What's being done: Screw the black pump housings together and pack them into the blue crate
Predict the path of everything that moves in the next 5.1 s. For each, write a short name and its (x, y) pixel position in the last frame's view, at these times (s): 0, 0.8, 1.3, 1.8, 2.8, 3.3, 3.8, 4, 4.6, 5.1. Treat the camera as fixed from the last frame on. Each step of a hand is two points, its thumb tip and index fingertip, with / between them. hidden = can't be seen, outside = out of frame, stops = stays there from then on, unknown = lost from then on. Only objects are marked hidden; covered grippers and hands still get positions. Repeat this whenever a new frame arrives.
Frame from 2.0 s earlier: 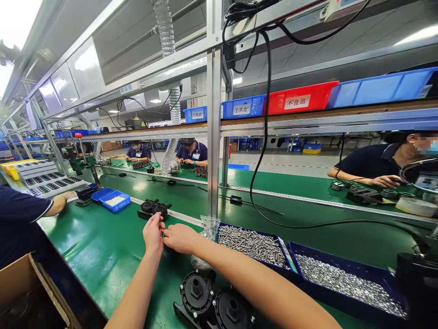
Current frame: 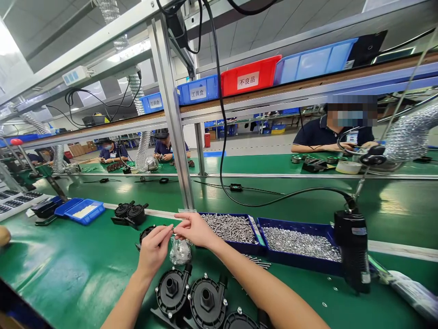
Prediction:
black electric screwdriver: (353, 249) (353, 249) (353, 249) (353, 249) (353, 249) (353, 249) (359, 248) (374, 255) (390, 264) outside
black pump housing: (241, 323) (241, 323) (241, 323) (241, 323) (241, 323) (241, 323) outside outside outside outside
black pump housing: (207, 302) (207, 302) (207, 302) (207, 302) (207, 302) (207, 275) (210, 272) stops
left hand: (173, 234)/(175, 227) (180, 247)/(182, 249) (184, 252)/(186, 250) (182, 245)/(186, 235) (196, 295)/(199, 260) (208, 303)/(210, 269) outside (328, 299)/(337, 307) (330, 320)/outside outside
right hand: (173, 232)/(172, 216) (175, 220)/(177, 211) (143, 226)/(134, 220) (137, 236)/(128, 229) (346, 192)/(388, 165) (336, 199)/(339, 177) (342, 233)/(342, 224) (352, 241)/(352, 230) (376, 259)/(361, 245) outside

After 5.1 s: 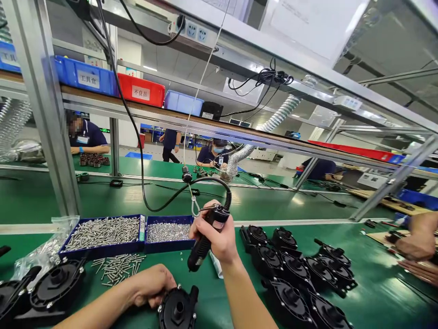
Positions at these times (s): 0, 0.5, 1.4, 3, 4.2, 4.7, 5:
black electric screwdriver: (207, 238) (196, 238) (184, 241) hidden (220, 234) (197, 231) (192, 233)
black pump housing: (178, 310) (178, 311) (176, 311) hidden hidden (187, 293) (187, 295)
left hand: (177, 291)/(170, 294) (185, 283)/(170, 289) (170, 302)/(171, 292) unknown
right hand: (195, 218)/(204, 215) (191, 220)/(199, 217) (181, 230)/(189, 223) unknown

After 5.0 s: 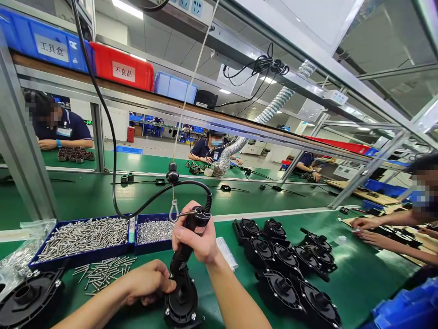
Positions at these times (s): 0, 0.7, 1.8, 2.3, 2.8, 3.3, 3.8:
black pump housing: (181, 299) (180, 304) (173, 291) stops
left hand: (180, 288)/(165, 286) (181, 286)/(171, 279) unknown
right hand: (174, 230)/(183, 218) (169, 247)/(179, 227) (163, 228)/(176, 225) (162, 227)/(174, 224) (162, 230)/(178, 223) (159, 230)/(174, 224) (162, 226)/(174, 225)

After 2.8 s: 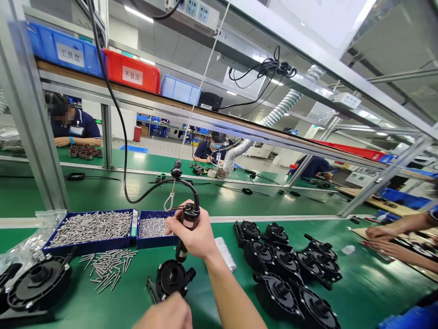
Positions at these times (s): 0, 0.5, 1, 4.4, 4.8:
black electric screwdriver: (186, 230) (182, 232) (180, 232) hidden (196, 249)
black pump housing: (172, 281) (172, 281) (168, 281) hidden (187, 289)
left hand: (183, 313)/(180, 320) (161, 272)/(149, 271) (161, 271)/(150, 271) unknown

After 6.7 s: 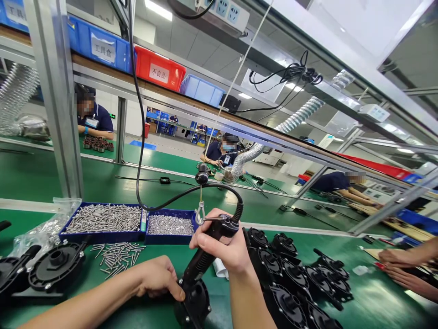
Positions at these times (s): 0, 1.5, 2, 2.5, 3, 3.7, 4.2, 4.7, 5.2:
black electric screwdriver: (209, 250) (205, 254) (203, 259) (207, 242) (207, 242) (209, 242) (218, 240) (222, 240) (228, 242)
black pump housing: (192, 303) (193, 306) (188, 298) (188, 298) (188, 298) (188, 298) (185, 291) (196, 292) (196, 292)
left hand: (187, 303)/(169, 289) (184, 304)/(173, 286) (176, 232)/(173, 230) unknown
right hand: (197, 238)/(204, 231) (201, 280)/(200, 250) (192, 271)/(193, 246) (188, 234)/(198, 228) (186, 236)/(195, 232) (200, 226)/(206, 227) (208, 226)/(214, 226) (213, 227)/(218, 227) (217, 230)/(223, 228)

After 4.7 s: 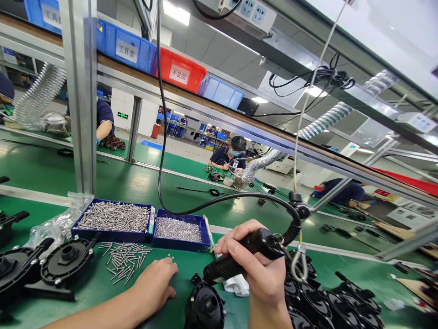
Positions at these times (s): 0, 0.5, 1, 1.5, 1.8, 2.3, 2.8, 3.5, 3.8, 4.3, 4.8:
black electric screwdriver: (241, 256) (248, 259) (247, 259) (224, 260) (218, 253) (213, 255) (212, 253) (216, 256) (220, 255) (281, 257) (280, 257)
black pump housing: (205, 309) (205, 309) (209, 309) (202, 303) (201, 300) (201, 300) (203, 297) (219, 308) (217, 309) (214, 309) outside
left hand: (169, 295)/(175, 283) (173, 285)/(177, 291) (192, 304)/(184, 309) (193, 305)/(182, 288) (185, 303)/(179, 283) (191, 302)/(179, 284) (192, 303)/(181, 282) (202, 303)/(201, 277) (199, 305)/(197, 261) (198, 312)/(194, 277) outside/(192, 303)
right hand: (231, 240)/(236, 240) (237, 244)/(241, 242) (236, 245)/(241, 242) (217, 249)/(223, 241) (208, 242)/(214, 237) (201, 248)/(207, 240) (198, 252)/(204, 240) (194, 247)/(203, 241) (199, 239)/(208, 235) (277, 230)/(285, 232) (276, 231)/(283, 232)

